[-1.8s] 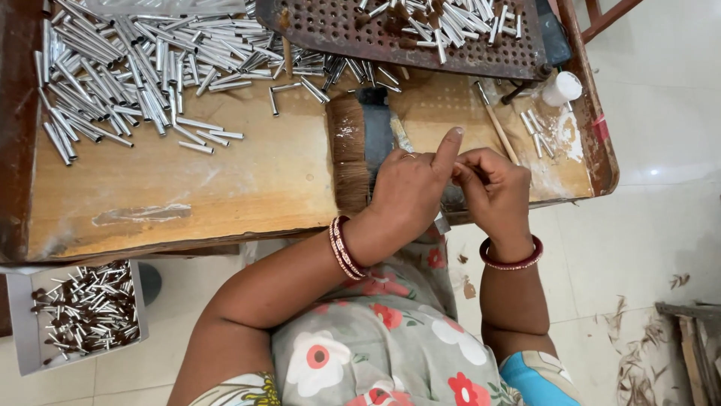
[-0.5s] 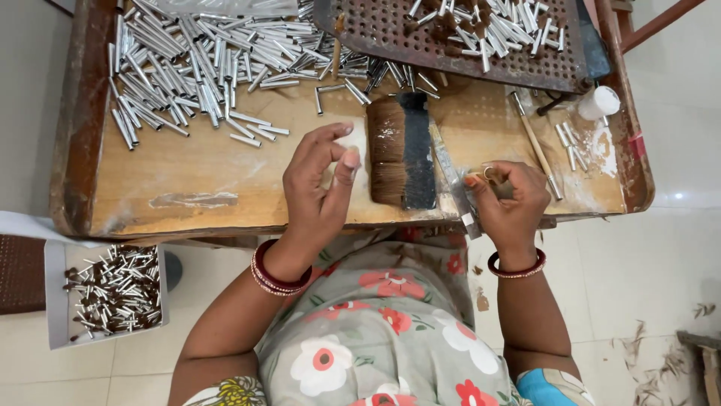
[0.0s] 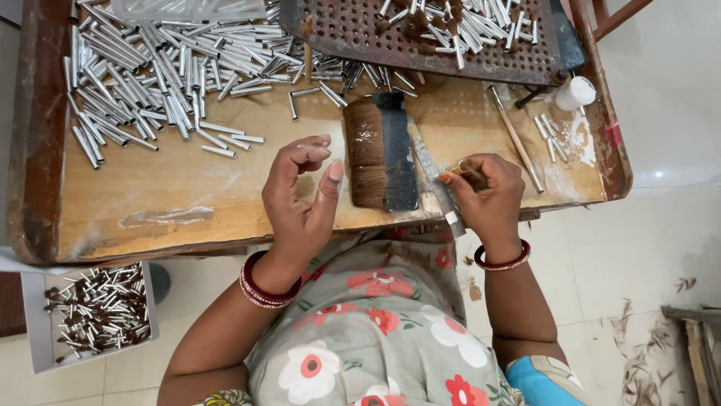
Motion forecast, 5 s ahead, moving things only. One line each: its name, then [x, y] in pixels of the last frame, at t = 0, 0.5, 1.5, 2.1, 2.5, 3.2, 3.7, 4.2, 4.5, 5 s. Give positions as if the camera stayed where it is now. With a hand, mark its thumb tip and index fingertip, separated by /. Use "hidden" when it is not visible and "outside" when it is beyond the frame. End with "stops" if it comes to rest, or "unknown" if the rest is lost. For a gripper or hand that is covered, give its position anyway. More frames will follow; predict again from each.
small brass cylinder mould: [463, 168] [452, 169] [450, 165] [450, 165] [450, 165] [450, 165] [469, 154] [473, 155] [475, 150] [478, 149]
small tuft of brown bristles: hidden [464, 163] [446, 207] [441, 207] [467, 160] [465, 155] hidden hidden hidden hidden
left hand: [335, 167]/[321, 154] [365, 174]/[353, 160] [430, 203]/[425, 207] [438, 207]/[430, 214] [442, 171]/[469, 118] [410, 169]/[409, 115] [351, 147]/[340, 144] [343, 147]/[337, 148] [342, 148]/[337, 167] [340, 146]/[339, 166]
right hand: [441, 174]/[464, 170] [465, 151]/[472, 156] [500, 211]/[496, 205] [445, 211]/[451, 204] [468, 157]/[465, 158] [446, 190]/[481, 138] [459, 162]/[471, 150] [457, 158]/[473, 152] stops

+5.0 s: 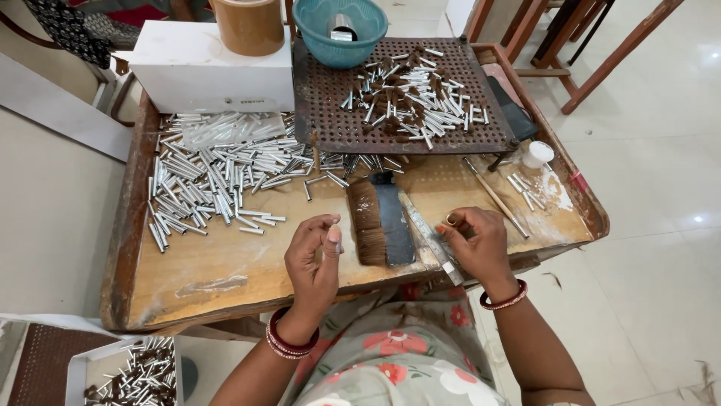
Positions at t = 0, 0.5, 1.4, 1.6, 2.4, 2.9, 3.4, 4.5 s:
small brass cylinder mould: [453, 220] [449, 222] [434, 235] stops
small tuft of brown bristles: hidden hidden [453, 265] [449, 273] [466, 267] [466, 267] [454, 279] [446, 292]
silver metal ferrule tube: [308, 192] [308, 192] [308, 192] [308, 192] hidden hidden [416, 293] [401, 279]
left hand: [336, 232]/[337, 248] [333, 234]/[332, 237] [433, 264]/[434, 264] [434, 268]/[434, 274] [288, 208]/[286, 199] [289, 205]/[287, 195] [433, 300]/[436, 291] [413, 292]/[410, 281]
right hand: [439, 227]/[453, 222] [436, 229]/[449, 218] [473, 264]/[468, 262] [465, 272]/[459, 267] [455, 274]/[459, 263] [453, 272]/[459, 262] [458, 279]/[456, 274] [432, 300]/[437, 269]

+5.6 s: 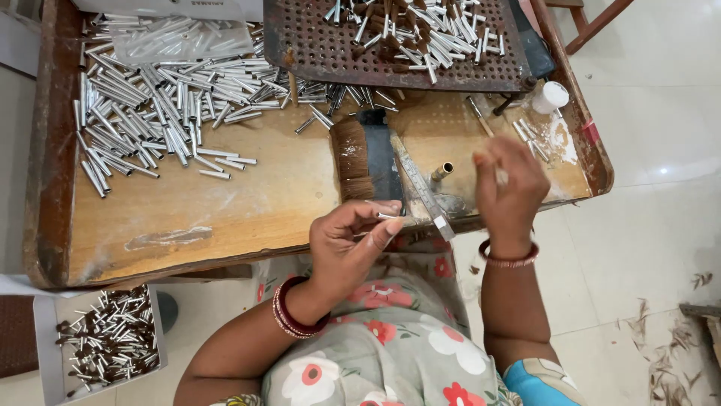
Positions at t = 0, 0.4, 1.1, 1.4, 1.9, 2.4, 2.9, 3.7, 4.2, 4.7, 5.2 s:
small tuft of brown bristles: hidden hidden hidden hidden hidden hidden hidden [444, 243] [439, 201] [450, 184] [464, 162]
silver metal ferrule tube: [389, 218] [352, 191] [352, 200] [391, 224] [405, 251] [405, 250] [403, 246] [453, 255] [453, 209] [453, 185] [452, 154]
thin wooden stick with metal tips: [490, 134] [450, 192] [452, 183] [463, 157] stops
left hand: [395, 227]/[393, 218] [357, 201]/[362, 196] [367, 209]/[363, 207] [400, 241]/[394, 232] [382, 231]/[388, 231] [386, 237]/[390, 238] [401, 252]/[401, 245] [421, 289]/[410, 272] [418, 280]/[412, 270] [368, 230]/[336, 165] [335, 235]/[322, 174]
right hand: [475, 157]/[484, 149] [459, 197]/[468, 193] [452, 198]/[459, 189] [411, 249]/[414, 228] [414, 260]/[421, 249] [415, 261]/[422, 250] [412, 260]/[419, 249] [461, 264]/[457, 254] [464, 218]/[468, 209] [384, 222]/[386, 208] [413, 206]/[380, 158]

